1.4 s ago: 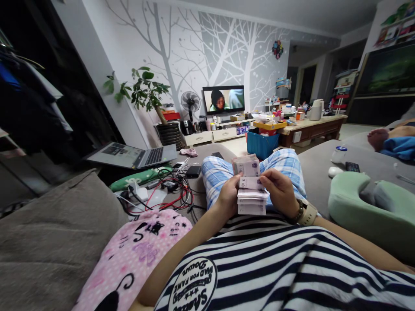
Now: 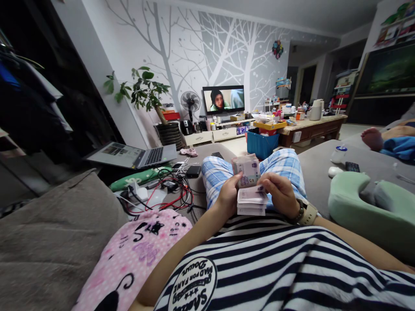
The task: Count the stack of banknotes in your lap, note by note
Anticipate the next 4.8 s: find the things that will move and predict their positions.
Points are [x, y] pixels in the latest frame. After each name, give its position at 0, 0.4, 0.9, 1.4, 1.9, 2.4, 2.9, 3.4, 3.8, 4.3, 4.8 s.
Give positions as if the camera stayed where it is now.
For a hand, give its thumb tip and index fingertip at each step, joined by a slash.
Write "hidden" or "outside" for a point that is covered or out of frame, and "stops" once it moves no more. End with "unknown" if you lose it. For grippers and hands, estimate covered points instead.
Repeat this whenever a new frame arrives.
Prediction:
right hand: [263, 181]/[259, 192] [262, 172]/[267, 185] [260, 172]/[265, 182] [261, 177]/[262, 184] [262, 178]/[260, 183] [262, 179]/[260, 185] [263, 178]/[262, 191] [260, 171]/[266, 185] [262, 174]/[265, 185] [261, 178]/[260, 185] [261, 178]/[260, 185]

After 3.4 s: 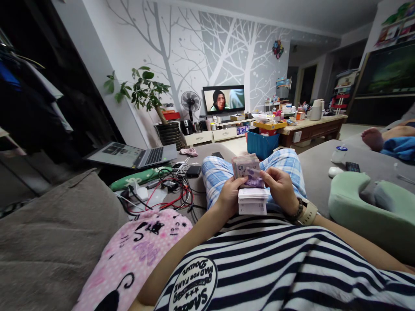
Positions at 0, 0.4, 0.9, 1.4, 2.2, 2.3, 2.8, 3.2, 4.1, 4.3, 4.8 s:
left hand: [249, 178]/[251, 173] [246, 172]/[251, 171] [246, 171]/[253, 170] [244, 173]/[254, 169] [244, 172]/[253, 168] [244, 172]/[254, 168] [243, 174]/[254, 170] [248, 178]/[252, 174] [244, 167]/[253, 168] stops
right hand: [260, 171]/[266, 185] [262, 174]/[265, 185] [261, 177]/[260, 184] [261, 178]/[260, 185] [261, 180]/[260, 187] [261, 180]/[260, 187] [261, 179]/[261, 190] [260, 171]/[265, 184] [261, 179]/[260, 183] stops

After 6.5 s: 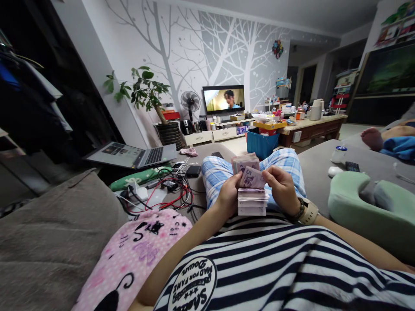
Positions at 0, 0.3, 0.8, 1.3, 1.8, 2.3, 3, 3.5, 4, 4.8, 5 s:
right hand: [263, 172]/[266, 183] [260, 177]/[261, 185] [260, 179]/[258, 184] [260, 182]/[259, 188] [260, 183]/[259, 190] [260, 178]/[263, 186] [261, 170]/[266, 183] [261, 175]/[262, 185] [260, 178]/[259, 184] stops

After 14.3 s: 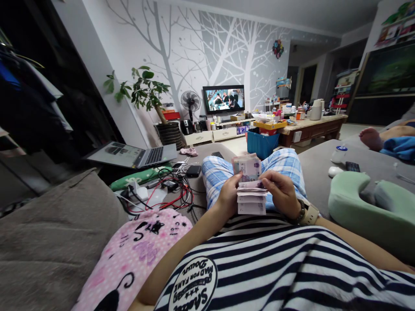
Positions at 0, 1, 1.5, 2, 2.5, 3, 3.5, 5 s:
right hand: [263, 180]/[261, 188] [259, 174]/[269, 184] [262, 173]/[267, 183] [261, 177]/[263, 183] [262, 179]/[262, 185] [262, 182]/[261, 191] [256, 180]/[267, 188] [261, 173]/[266, 182]

